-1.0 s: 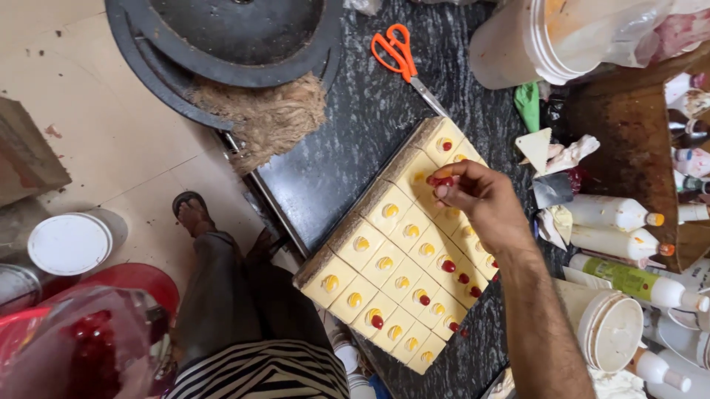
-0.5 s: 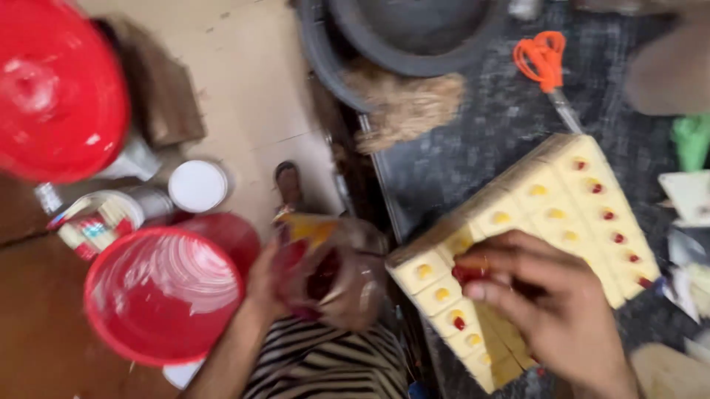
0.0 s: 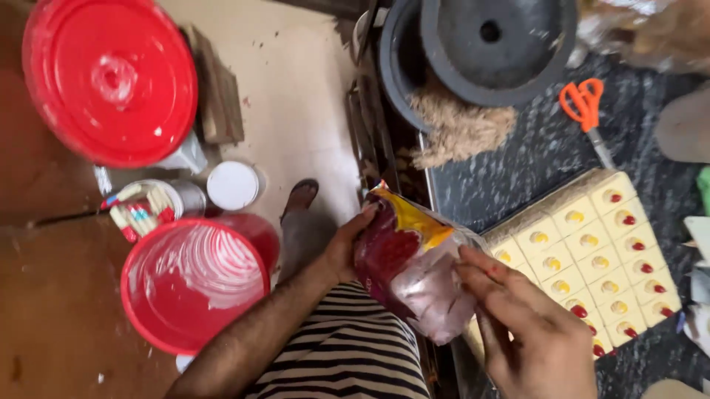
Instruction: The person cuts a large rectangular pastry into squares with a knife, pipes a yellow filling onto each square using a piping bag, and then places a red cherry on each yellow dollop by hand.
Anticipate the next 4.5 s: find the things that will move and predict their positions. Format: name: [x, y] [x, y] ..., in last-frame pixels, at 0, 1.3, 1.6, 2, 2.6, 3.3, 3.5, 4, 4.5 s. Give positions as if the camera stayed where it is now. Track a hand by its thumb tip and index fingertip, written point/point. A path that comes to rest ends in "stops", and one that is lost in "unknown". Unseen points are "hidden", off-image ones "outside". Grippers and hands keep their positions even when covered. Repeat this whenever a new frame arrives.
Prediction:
plastic bag of red cherries: [416, 264] [383, 241] [394, 248] [389, 242] [398, 242] [405, 244] [400, 249] [382, 269] [387, 251]
left hand: [369, 209]/[392, 211] [371, 184]/[387, 202] [382, 188]/[402, 207] [380, 187]/[404, 207] [385, 185]/[409, 204] [392, 176]/[418, 188] [396, 184]/[421, 202] [388, 207]/[402, 218] [381, 194]/[399, 213]
right hand: [470, 308]/[451, 276] [409, 293]/[416, 282] [420, 299]/[430, 272] [389, 279]/[397, 271] [389, 287]/[390, 274] [395, 303]/[410, 275] [386, 295]/[395, 275] [357, 309]/[362, 286] [394, 295]/[399, 271]

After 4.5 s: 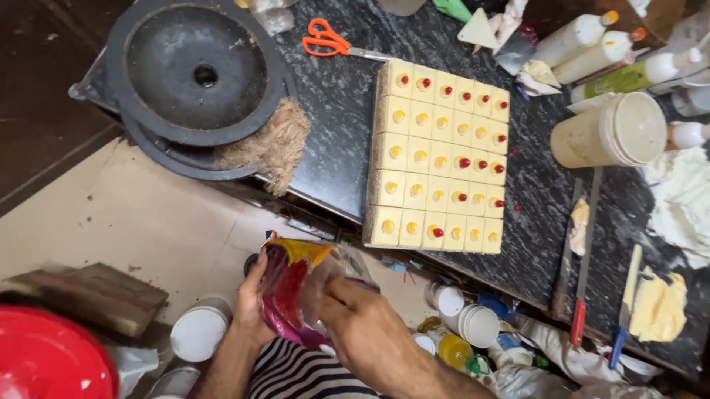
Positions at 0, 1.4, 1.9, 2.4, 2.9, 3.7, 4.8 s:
plastic bag of red cherries: [305, 290] [208, 269] [205, 266] [200, 268] [217, 287] [232, 262] [254, 239]
left hand: [263, 255]/[292, 248] [141, 227]/[171, 204] [155, 230]/[184, 210] [145, 244]/[185, 224] [137, 269]/[193, 206] [186, 243]/[231, 212] [212, 213]/[252, 194]
right hand: [331, 323]/[315, 305] [242, 308]/[234, 305] [235, 302]/[230, 300] [237, 303]/[238, 301] [251, 347]/[248, 310] [252, 291]/[236, 262] [251, 265]/[253, 248]

